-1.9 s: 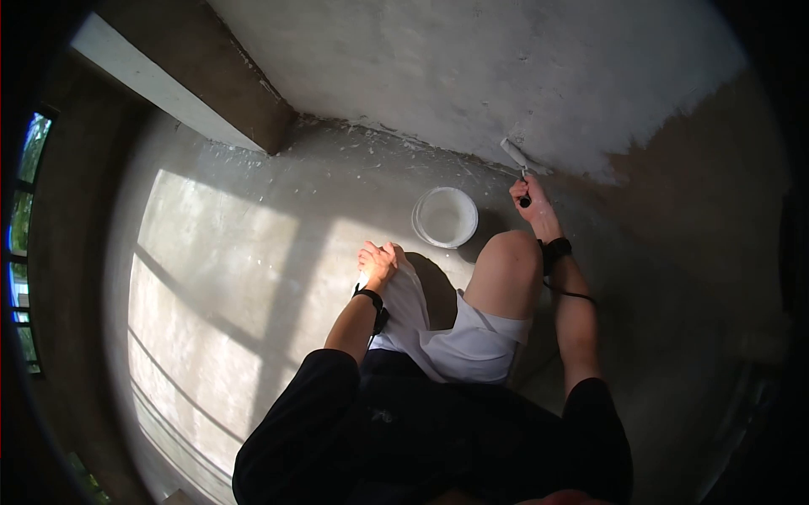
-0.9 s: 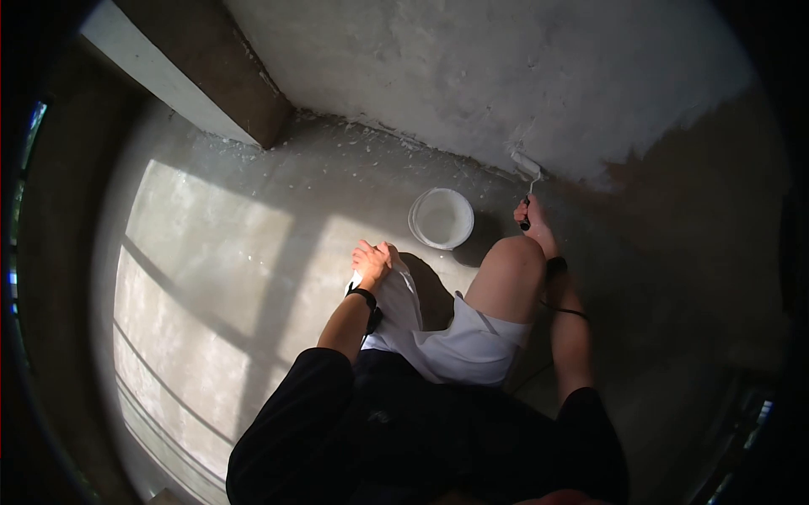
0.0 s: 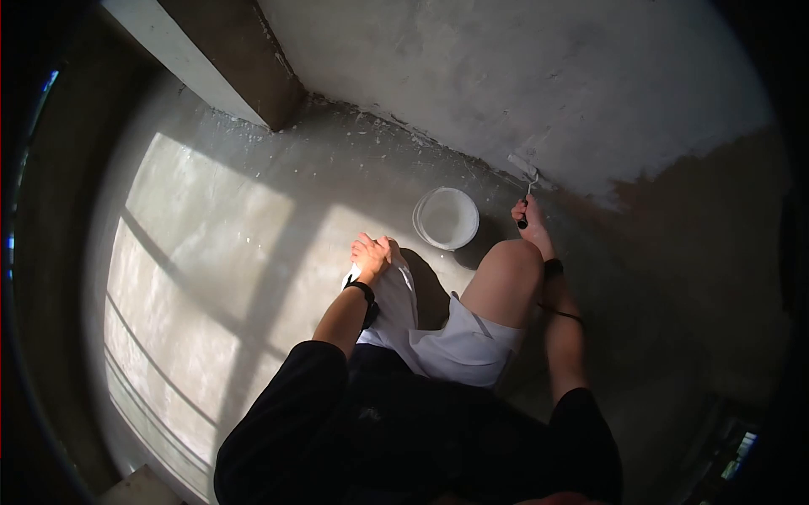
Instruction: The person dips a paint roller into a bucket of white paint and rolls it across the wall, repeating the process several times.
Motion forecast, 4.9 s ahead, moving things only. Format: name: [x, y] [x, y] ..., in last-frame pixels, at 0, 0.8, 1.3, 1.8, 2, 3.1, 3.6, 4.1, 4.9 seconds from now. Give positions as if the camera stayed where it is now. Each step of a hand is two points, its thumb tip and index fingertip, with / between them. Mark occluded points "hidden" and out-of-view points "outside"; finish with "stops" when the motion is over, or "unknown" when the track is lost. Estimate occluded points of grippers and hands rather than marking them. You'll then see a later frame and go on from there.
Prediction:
small paint roller with black handle: [531, 183] [551, 181] [523, 180] [559, 170] [582, 189] [464, 224] [463, 234] [480, 230] [598, 209]
right hand: [527, 193]/[521, 201] [551, 193]/[544, 202] [531, 184]/[531, 190] [580, 193]/[573, 197] [592, 213]/[584, 225] [449, 192]/[460, 196] [478, 250]/[487, 262] [504, 256]/[505, 274] [587, 232]/[577, 242]

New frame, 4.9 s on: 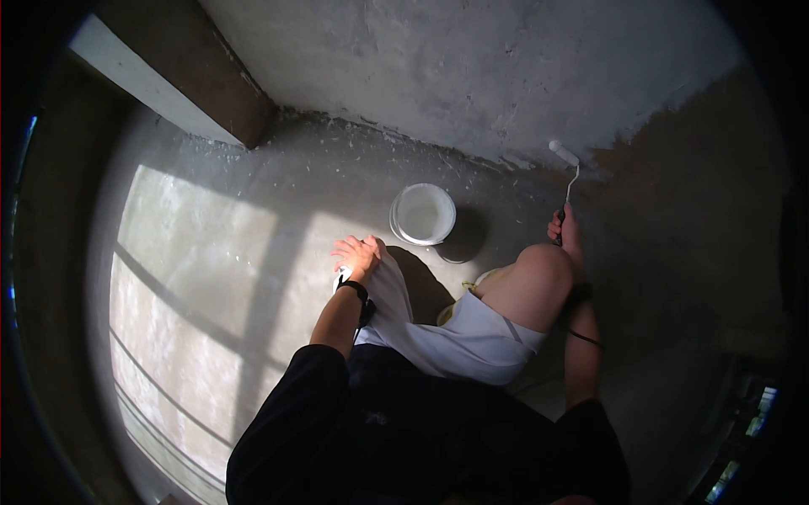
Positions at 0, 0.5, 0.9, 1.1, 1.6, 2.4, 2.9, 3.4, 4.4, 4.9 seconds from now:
small paint roller with black handle: [574, 178] [557, 183] [552, 180] [532, 184] [561, 169] [576, 171] [632, 154] [570, 75] [608, 125] [603, 155]
right hand: [567, 202]/[558, 214] [553, 199]/[545, 212] [552, 196]/[546, 207] [532, 190]/[527, 199] [563, 188]/[557, 200] [583, 192]/[576, 201] [629, 195]/[617, 209] [590, 124]/[597, 133] [616, 172]/[618, 183] [602, 195]/[603, 205]

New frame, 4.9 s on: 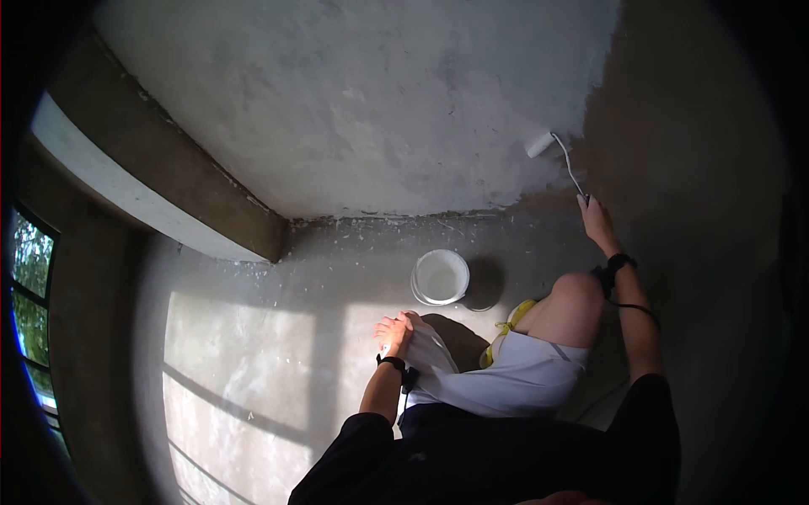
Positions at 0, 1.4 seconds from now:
small paint roller with black handle: [566, 159] [559, 185]
right hand: [580, 195]/[587, 203] [575, 215]/[587, 219]

